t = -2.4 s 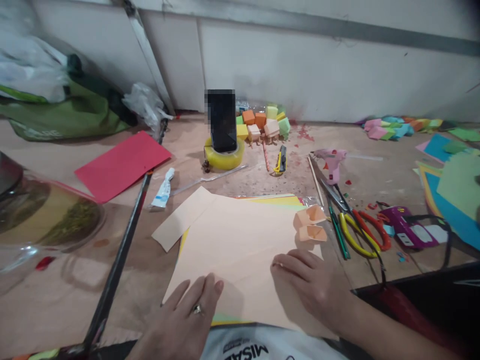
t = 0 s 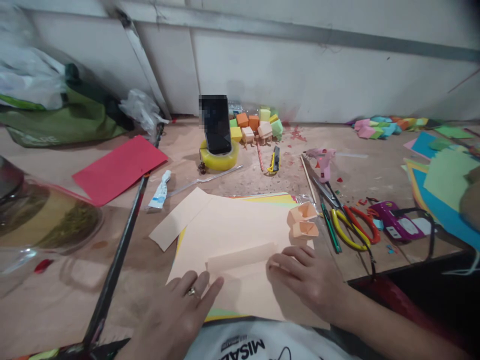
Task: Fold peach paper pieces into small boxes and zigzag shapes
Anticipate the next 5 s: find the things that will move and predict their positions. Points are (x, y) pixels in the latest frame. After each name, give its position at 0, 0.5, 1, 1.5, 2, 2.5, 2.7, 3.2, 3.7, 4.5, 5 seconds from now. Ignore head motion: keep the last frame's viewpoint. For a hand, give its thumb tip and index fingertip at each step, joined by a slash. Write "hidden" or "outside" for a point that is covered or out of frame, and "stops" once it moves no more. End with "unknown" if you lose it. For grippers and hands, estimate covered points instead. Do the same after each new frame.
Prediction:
peach paper strip: (241, 261) (238, 266) (246, 266) (244, 277) (242, 270) (243, 265) (244, 264) (244, 264) (248, 261) (242, 258) (246, 268)
left hand: (188, 300)/(223, 281) (216, 274)/(216, 279) (214, 273)/(224, 252) (220, 289)/(233, 279) (218, 282)/(228, 285) (218, 273)/(227, 269) (218, 273)/(231, 260) (205, 285)/(233, 270) (218, 293)/(231, 283) (217, 258)/(223, 267) (226, 265)/(233, 256)
right hand: (277, 275)/(269, 273) (267, 261)/(258, 251) (264, 255)/(255, 250) (274, 265)/(257, 260) (268, 265)/(260, 269) (269, 257)/(269, 266) (269, 255)/(269, 265) (271, 255)/(258, 260) (290, 265)/(276, 266) (266, 249)/(260, 249) (268, 263)/(268, 269)

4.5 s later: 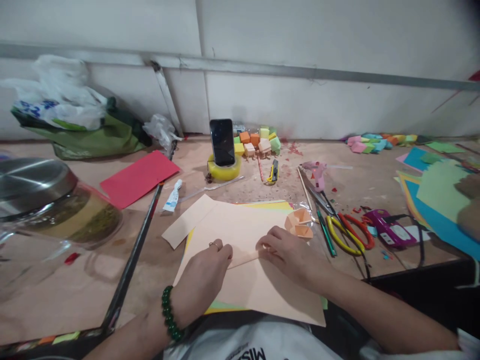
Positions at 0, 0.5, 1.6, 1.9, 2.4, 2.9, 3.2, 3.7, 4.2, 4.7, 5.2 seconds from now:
peach paper strip: (245, 257) (248, 264) (242, 223) (237, 230) (237, 229) (234, 237) (231, 242) (232, 243) (238, 213) (216, 195) (223, 195)
left hand: (221, 256)/(226, 266) (230, 260)/(236, 254) (249, 229)/(246, 238) (246, 225)/(242, 245) (248, 226)/(243, 242) (243, 220)/(241, 234) (241, 224)/(238, 238) (240, 221)/(238, 239) (246, 225)/(240, 240) (233, 213)/(230, 218) (234, 216)/(232, 223)
right hand: (266, 249)/(260, 250) (267, 260)/(267, 265) (236, 204)/(243, 198) (230, 213)/(240, 210) (236, 202)/(246, 213) (230, 210)/(236, 219) (232, 205)/(236, 216) (227, 214)/(235, 220) (251, 183)/(249, 186) (232, 222)/(225, 224) (228, 215)/(238, 221)

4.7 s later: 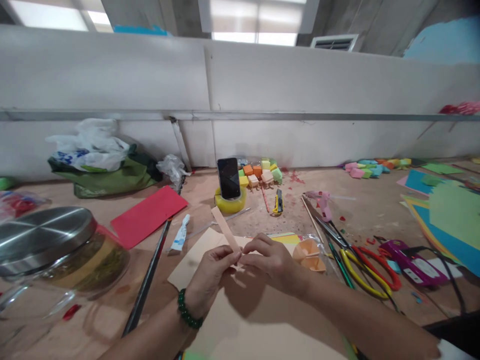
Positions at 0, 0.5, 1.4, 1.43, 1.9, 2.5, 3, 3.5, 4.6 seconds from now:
peach paper strip: (227, 234) (233, 233) (243, 231) (244, 232) (249, 236) (256, 288) (251, 291) (241, 291) (246, 246)
left hand: (245, 254)/(241, 258) (246, 258)/(244, 264) (246, 252)/(242, 264) (246, 253)/(243, 265) (251, 263)/(253, 273) (251, 260)/(254, 278) (248, 257)/(255, 266) (245, 260)/(248, 275) (241, 264)/(240, 278)
right hand: (244, 264)/(237, 266) (240, 255)/(249, 261) (243, 254)/(246, 256) (244, 254)/(245, 255) (242, 257)/(252, 259) (246, 266)/(241, 267) (254, 267)/(242, 270) (245, 256)/(247, 265) (237, 265)/(242, 262)

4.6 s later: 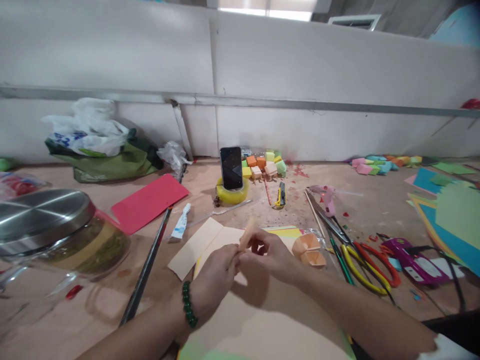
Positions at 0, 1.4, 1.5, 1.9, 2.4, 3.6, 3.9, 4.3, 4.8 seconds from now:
peach paper strip: (247, 237) (241, 273) (238, 276) (246, 254) (238, 235) (251, 272) (247, 269) (246, 252) (242, 265)
left hand: (241, 254)/(239, 268) (248, 256)/(248, 268) (247, 261)/(248, 271) (252, 255)/(245, 274) (248, 243)/(247, 258) (241, 255)/(239, 275) (246, 250)/(241, 268) (246, 254)/(245, 271) (248, 255)/(246, 273)
right hand: (238, 256)/(243, 252) (247, 253)/(241, 251) (247, 253)/(242, 255) (245, 256)/(245, 258) (247, 241)/(248, 245) (251, 264)/(244, 266) (248, 266)/(242, 263) (248, 254)/(245, 251) (245, 250)/(249, 257)

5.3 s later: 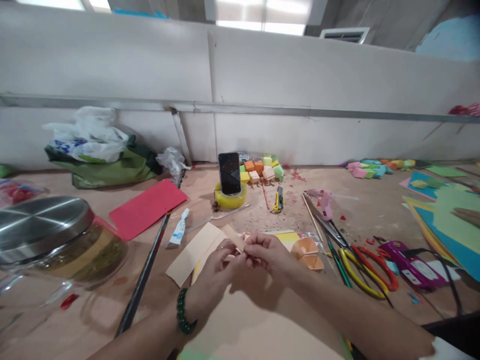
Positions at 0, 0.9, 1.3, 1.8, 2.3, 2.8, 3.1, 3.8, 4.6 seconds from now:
peach paper strip: (235, 239) (244, 269) (241, 256) (243, 265) (242, 241) (244, 254) stops
left hand: (244, 248)/(246, 262) (244, 255)/(241, 279) (243, 255)/(242, 269) (249, 260)/(251, 281) (242, 249)/(246, 247) (242, 257)/(242, 274) (240, 256)/(242, 273) (244, 258)/(248, 271) (248, 258)/(243, 270)
right hand: (243, 247)/(247, 249) (249, 275)/(239, 274) (249, 272)/(237, 268) (244, 257)/(248, 263) (249, 236)/(252, 245) (241, 255)/(246, 262) (245, 257)/(245, 262) (247, 261)/(241, 257) (242, 249)/(250, 255)

